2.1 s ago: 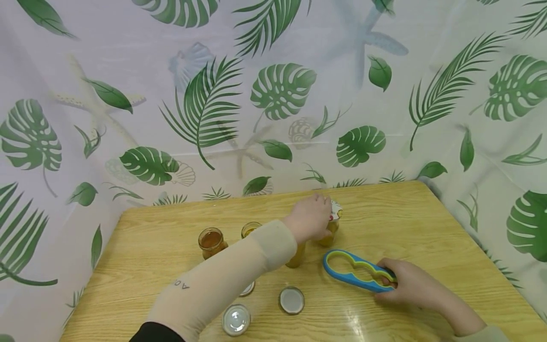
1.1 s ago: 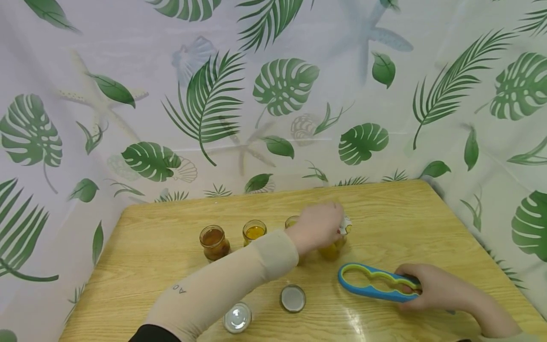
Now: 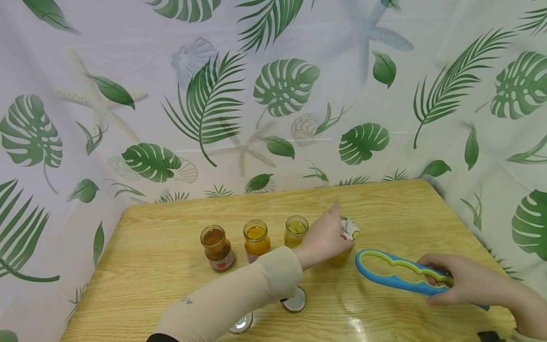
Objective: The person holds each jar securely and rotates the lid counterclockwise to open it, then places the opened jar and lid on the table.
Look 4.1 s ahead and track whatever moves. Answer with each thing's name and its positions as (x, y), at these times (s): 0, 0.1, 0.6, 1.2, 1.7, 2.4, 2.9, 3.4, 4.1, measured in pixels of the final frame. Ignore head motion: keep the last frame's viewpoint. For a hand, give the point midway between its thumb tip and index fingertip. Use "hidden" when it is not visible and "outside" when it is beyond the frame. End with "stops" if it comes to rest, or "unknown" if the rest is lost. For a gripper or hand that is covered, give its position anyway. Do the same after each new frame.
blue and green jar opener: (407, 275) (408, 273) (408, 260) (396, 242) (384, 234) (374, 236) (370, 237) stops
left hand: (348, 217) (347, 218) (347, 222) (347, 232) stops
right hand: (418, 276) (419, 275) (415, 264) (403, 250) (391, 244) (383, 246) (379, 246) stops

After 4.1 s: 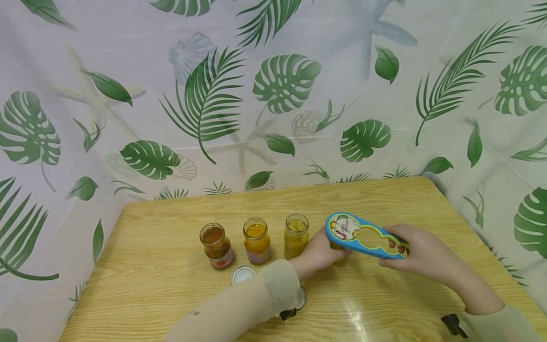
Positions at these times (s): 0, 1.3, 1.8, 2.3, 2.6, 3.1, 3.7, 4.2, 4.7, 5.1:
white printed jar lid: (344, 227) (345, 230) (344, 230) (344, 229) (345, 230) (349, 222) (354, 224) (360, 235) (355, 266) (353, 288)
blue and green jar opener: (369, 237) (372, 234) (372, 233) (372, 232) (372, 232) (375, 226) (381, 229) (387, 242) (384, 270) (381, 289)
right hand: (377, 244) (380, 231) (380, 230) (380, 228) (380, 227) (382, 224) (388, 228) (396, 238) (398, 261) (393, 280)

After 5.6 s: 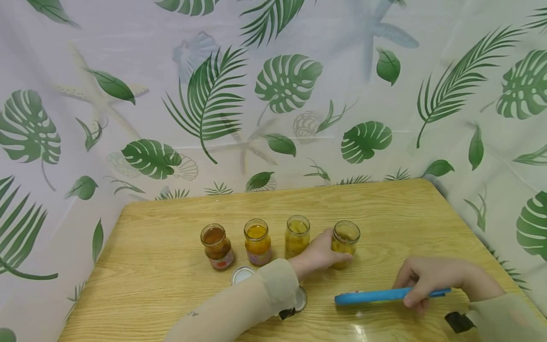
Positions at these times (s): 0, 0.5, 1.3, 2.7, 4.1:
white printed jar lid: (353, 294) (349, 302) (340, 285) stops
right hand: (402, 293) (401, 298) (393, 289) (391, 294) (398, 289)

